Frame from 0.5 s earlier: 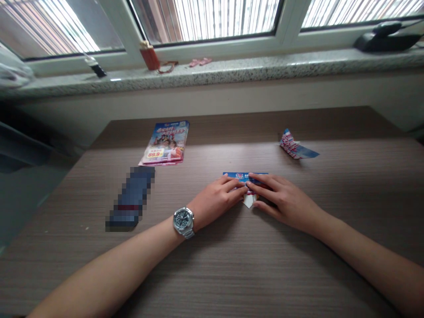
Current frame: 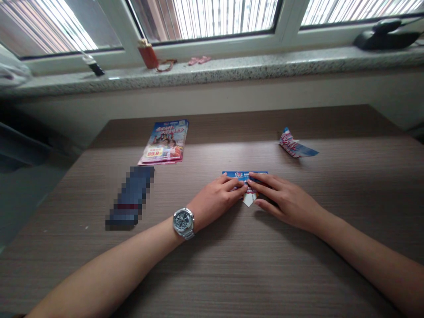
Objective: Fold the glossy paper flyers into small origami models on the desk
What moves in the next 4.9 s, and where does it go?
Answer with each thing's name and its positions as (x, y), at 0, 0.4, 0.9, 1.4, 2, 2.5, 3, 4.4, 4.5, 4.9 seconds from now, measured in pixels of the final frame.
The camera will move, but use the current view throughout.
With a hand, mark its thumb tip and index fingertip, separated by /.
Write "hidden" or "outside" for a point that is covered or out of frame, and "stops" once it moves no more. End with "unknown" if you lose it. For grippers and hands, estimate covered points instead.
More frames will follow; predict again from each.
left hand: (242, 197)/(249, 190) (240, 197)/(251, 189) (232, 191)/(244, 185) (239, 194)/(245, 182) (243, 198)/(251, 186) stops
right hand: (257, 201)/(248, 184) (262, 199)/(251, 186) (260, 203)/(247, 188) (261, 197)/(248, 192) (259, 187)/(256, 188) (257, 187)/(256, 187) (257, 188)/(257, 188) (259, 209)/(253, 193) (259, 209)/(253, 193) (262, 198)/(256, 192)

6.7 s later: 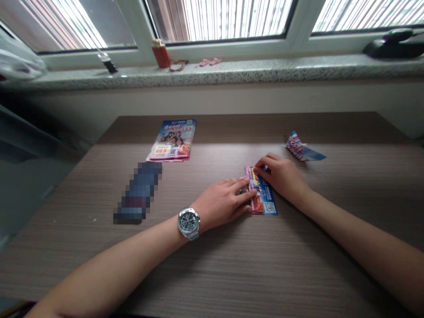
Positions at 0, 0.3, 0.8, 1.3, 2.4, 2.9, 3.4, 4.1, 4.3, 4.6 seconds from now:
blue and orange folded flyer: (258, 189) (259, 189) (258, 189) (258, 190) (251, 186) (251, 185) (252, 185) (255, 183) stops
left hand: (251, 207)/(256, 193) (251, 208)/(256, 193) (251, 208)/(256, 193) (255, 210)/(256, 192) (245, 199)/(249, 182) (245, 196)/(250, 184) (240, 192)/(250, 185) (240, 182)/(239, 153) (249, 200)/(257, 185) (252, 213)/(259, 190)
right hand: (257, 168)/(258, 172) (257, 164)/(257, 169) (259, 168)/(259, 171) (265, 189)/(254, 183) (267, 198)/(256, 187) (267, 201)/(257, 189) (276, 193)/(264, 189) (273, 184)/(270, 181) (271, 185)/(268, 181) (273, 183)/(267, 170)

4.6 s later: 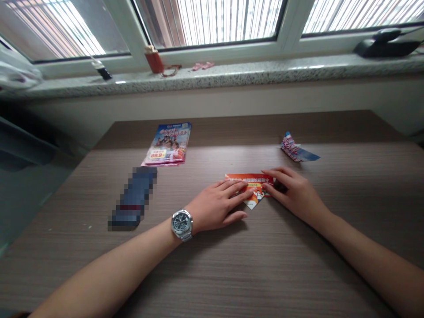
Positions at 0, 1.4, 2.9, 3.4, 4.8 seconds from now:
left hand: (247, 217)/(254, 192) (246, 219)/(258, 198) (236, 187)/(238, 174) (236, 188)/(236, 172) (236, 191)/(235, 180)
right hand: (267, 185)/(261, 172) (260, 194)/(260, 168) (255, 196)/(245, 181) (257, 192)/(244, 181) (256, 193)/(251, 181)

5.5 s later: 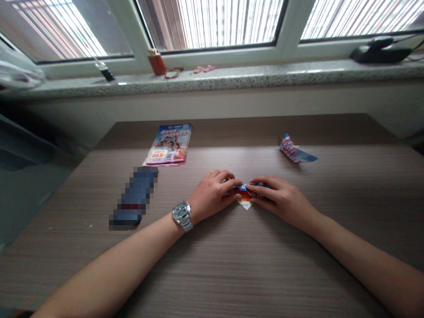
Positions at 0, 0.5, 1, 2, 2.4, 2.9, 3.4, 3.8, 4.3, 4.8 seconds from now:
blue and orange folded flyer: (244, 193) (245, 194) (245, 194) (246, 196) (247, 196) (248, 199) (248, 197) (248, 199) (248, 199) (248, 202)
left hand: (240, 195)/(242, 184) (240, 197)/(244, 191) (241, 198)/(244, 193) (240, 197)/(244, 186) (241, 195)/(243, 188) (245, 194)/(246, 196) (243, 191)/(243, 194) (246, 192)/(244, 195) (245, 193)/(244, 196) (249, 198)/(247, 201)
right hand: (255, 200)/(247, 189) (255, 200)/(245, 194) (255, 201)/(245, 194) (255, 195)/(251, 190) (255, 193)/(252, 191) (254, 198)/(252, 195) (257, 193)/(256, 193) (256, 194)/(256, 195) (256, 193)/(256, 196) (253, 198)/(253, 202)

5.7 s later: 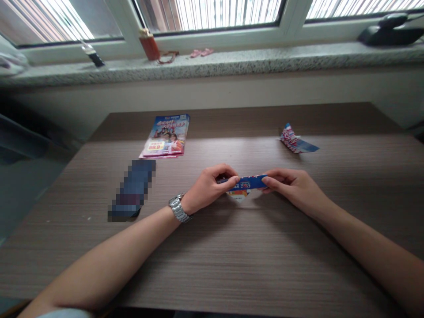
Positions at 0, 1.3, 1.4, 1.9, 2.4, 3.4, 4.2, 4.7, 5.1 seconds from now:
blue and orange folded flyer: (243, 185) (248, 191) (249, 191) (253, 185) (257, 183) (254, 186) (254, 185) (251, 180) (250, 181)
left hand: (240, 179)/(238, 182) (247, 185)/(245, 189) (248, 185)/(246, 188) (243, 180)/(245, 179) (237, 175)/(240, 177) (241, 178)/(245, 175) (244, 194)/(255, 182) (251, 205)/(251, 180) (249, 207)/(251, 179)
right hand: (262, 181)/(258, 182) (253, 188)/(251, 191) (255, 187)/(253, 190) (262, 183)/(258, 185) (263, 180)/(261, 183) (262, 182)/(258, 185) (260, 180)/(254, 177) (255, 186)/(244, 169) (249, 195)/(243, 170)

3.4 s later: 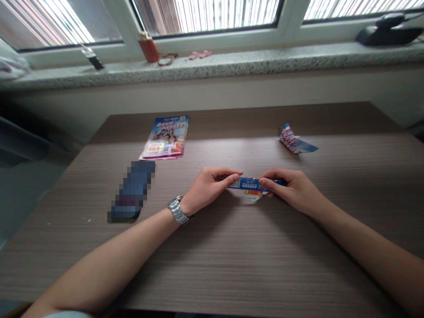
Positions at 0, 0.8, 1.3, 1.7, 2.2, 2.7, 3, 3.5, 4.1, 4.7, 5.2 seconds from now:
blue and orange folded flyer: (253, 186) (254, 185) (250, 181) (250, 182) (251, 180) (252, 179) (250, 179) (249, 179) (248, 180) (250, 178) (242, 174)
left hand: (240, 179)/(244, 175) (244, 195)/(254, 183) (251, 206)/(251, 181) (249, 208)/(250, 180) (246, 210)/(250, 182) (247, 207)/(250, 182) (248, 210)/(250, 182) (245, 211)/(250, 182) (238, 210)/(245, 185) (240, 209)/(247, 186) (250, 207)/(249, 184)
right hand: (261, 183)/(258, 185) (259, 180)/(253, 178) (254, 186)/(244, 169) (249, 196)/(243, 171) (257, 191)/(254, 166) (263, 184)/(261, 161) (254, 193)/(248, 166) (252, 196)/(245, 170) (259, 193)/(252, 169) (266, 187)/(259, 164) (252, 193)/(244, 174)

